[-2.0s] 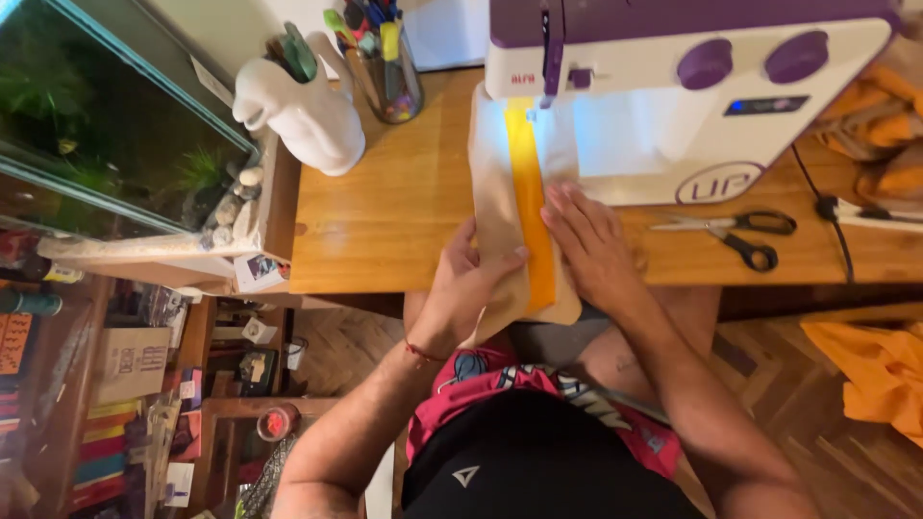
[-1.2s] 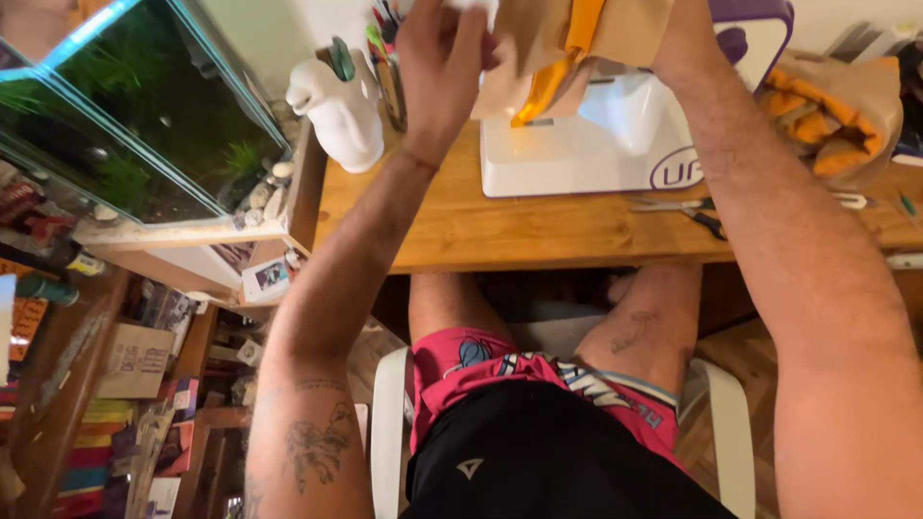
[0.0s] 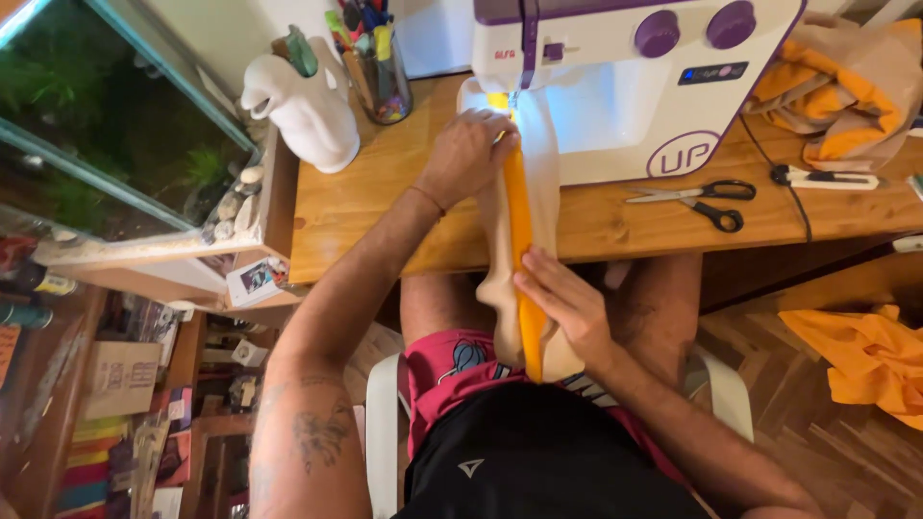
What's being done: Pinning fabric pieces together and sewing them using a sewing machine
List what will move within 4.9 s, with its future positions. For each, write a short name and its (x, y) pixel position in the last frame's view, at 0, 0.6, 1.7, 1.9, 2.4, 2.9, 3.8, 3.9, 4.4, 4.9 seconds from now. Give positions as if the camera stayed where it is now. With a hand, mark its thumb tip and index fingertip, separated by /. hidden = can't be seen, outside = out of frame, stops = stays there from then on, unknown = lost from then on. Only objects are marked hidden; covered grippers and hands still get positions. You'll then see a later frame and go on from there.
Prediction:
beige fabric with orange stripe: (522, 231) (510, 184) (505, 173) (505, 173) (506, 174) (508, 171) (502, 157) stops
left hand: (514, 139)/(514, 133) (506, 143)/(506, 122) (505, 143)/(507, 121) (500, 141)/(510, 114) (481, 140)/(505, 124) (508, 134)/(507, 127) (501, 137)/(503, 132) (500, 137)/(502, 127) (500, 140)/(484, 90) (500, 136)/(481, 99)
right hand: (527, 303)/(518, 275) (583, 186)/(588, 167) (507, 148)/(536, 153) (502, 142)/(529, 145) (510, 157)/(531, 171) (518, 160)/(535, 173) (493, 157)/(509, 111) (495, 154)/(510, 109) (491, 162)/(510, 116) (490, 167)/(508, 116)

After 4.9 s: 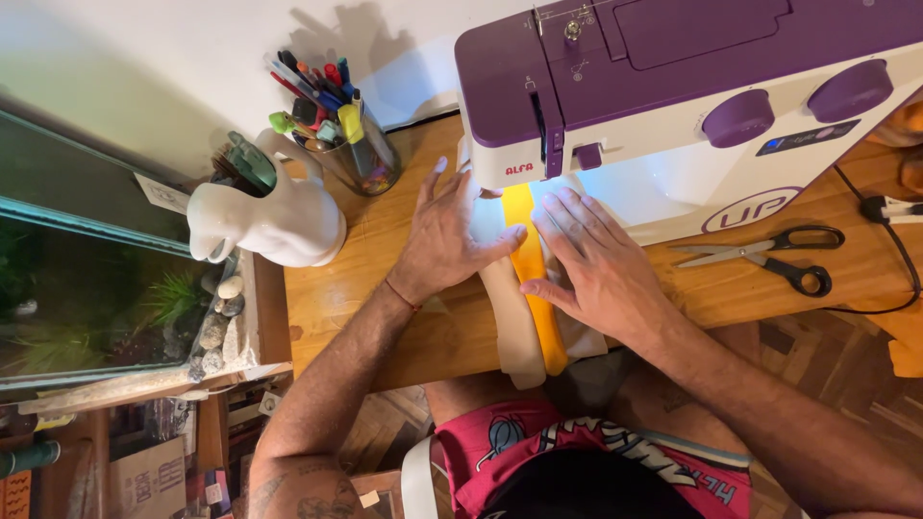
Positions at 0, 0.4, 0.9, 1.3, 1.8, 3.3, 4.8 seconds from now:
beige fabric with orange stripe: (529, 264) (527, 261) (525, 258) (525, 257) (526, 257) (500, 257) (535, 282)
left hand: (524, 235)/(493, 185) (526, 228)/(493, 169) (525, 228)/(494, 157) (521, 220)/(501, 163) (517, 213)/(501, 167) (493, 207)/(465, 121) (538, 264)/(511, 273)
right hand: (518, 283)/(533, 214) (515, 282)/(531, 208) (512, 278)/(529, 204) (509, 277)/(527, 203) (508, 272)/(526, 197) (497, 294)/(506, 217) (536, 258)/(566, 243)

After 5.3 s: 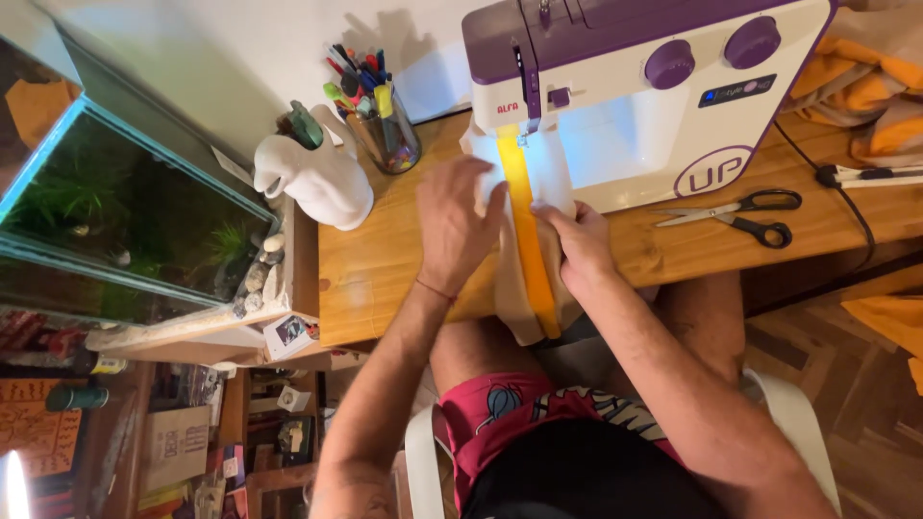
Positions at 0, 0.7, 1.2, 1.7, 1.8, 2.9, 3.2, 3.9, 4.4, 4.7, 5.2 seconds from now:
beige fabric with orange stripe: (524, 223) (525, 216) (524, 220) (527, 209) stops
left hand: (502, 184)/(493, 169) (509, 182)/(518, 172) (501, 201)/(527, 166) (521, 185)/(526, 171) (520, 188)/(526, 171) (518, 198)/(495, 167) (518, 195)/(494, 164) (518, 184)/(491, 155) (517, 181)/(490, 151) (516, 183)/(491, 150) (517, 192)/(495, 149)
right hand: (529, 204)/(549, 204) (523, 198)/(528, 197) (527, 202)/(529, 199) (597, 195)/(617, 197) (538, 193)/(537, 170) (522, 229)/(524, 175) (520, 238)/(522, 176) (518, 233)/(520, 169) (521, 234)/(517, 167) (530, 236)/(519, 172) (545, 241)/(521, 182)

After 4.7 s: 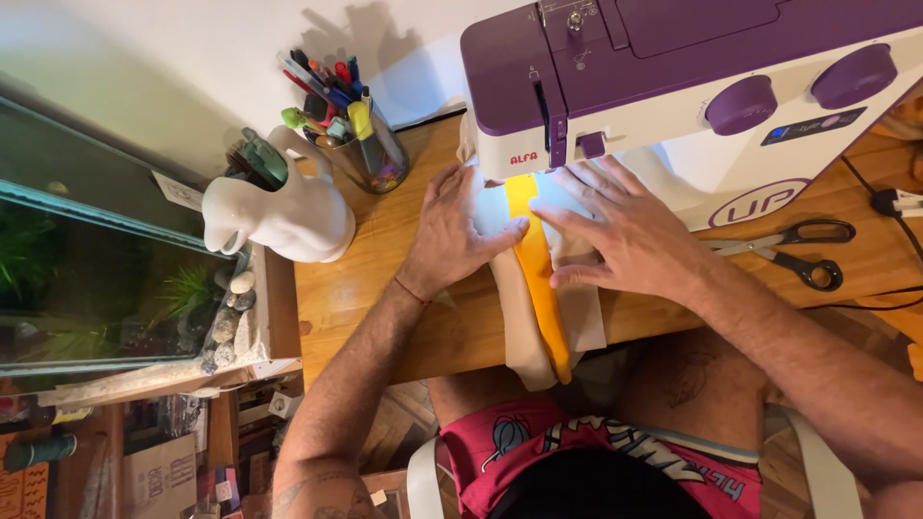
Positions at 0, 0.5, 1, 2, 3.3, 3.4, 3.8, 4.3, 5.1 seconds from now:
beige fabric with orange stripe: (532, 254) (534, 254) (532, 255) (536, 255) (539, 269) (543, 266) (548, 276) stops
left hand: (531, 228)/(498, 185) (530, 234)/(500, 176) (528, 232)/(498, 180) (533, 223)/(502, 162) (523, 270)/(490, 260) (531, 273)/(515, 281) (545, 269)/(530, 290) (520, 254)/(518, 273) (556, 241)/(527, 244)
right hand: (548, 290)/(533, 210) (566, 296)/(534, 222) (570, 292)/(543, 219) (566, 277)/(540, 207) (552, 265)/(564, 263) (558, 259)/(568, 253) (572, 257)/(587, 262) (532, 258)/(559, 240) (556, 240)/(566, 243)

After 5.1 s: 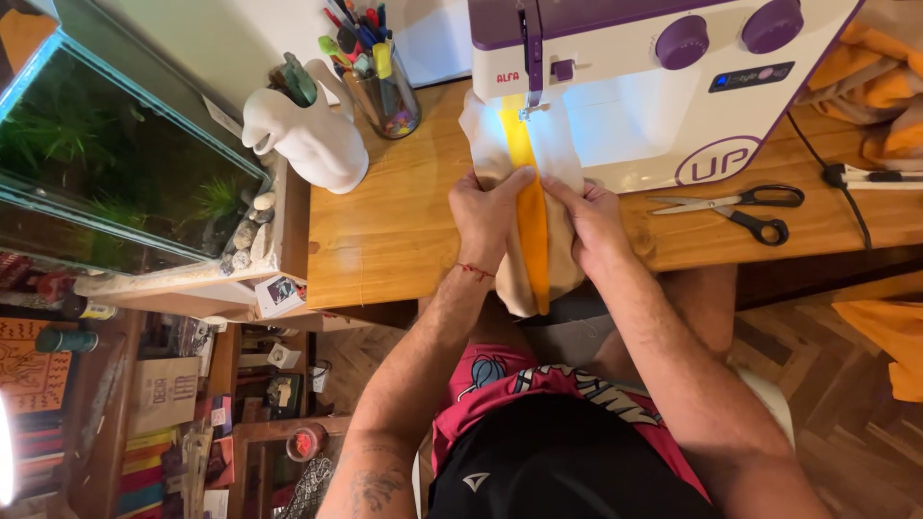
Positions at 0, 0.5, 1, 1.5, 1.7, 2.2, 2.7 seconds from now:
left hand: (535, 172)/(512, 176) (522, 187)/(475, 178) (523, 171)/(534, 150) (518, 151)/(526, 142) (523, 157)/(527, 143) (525, 169)/(529, 142) (516, 169)/(521, 147)
right hand: (537, 175)/(547, 183) (542, 186)/(547, 188) (540, 180)/(542, 183) (526, 178)/(525, 184) (530, 186)/(525, 191) (584, 185)/(580, 228) (520, 189)/(515, 143)

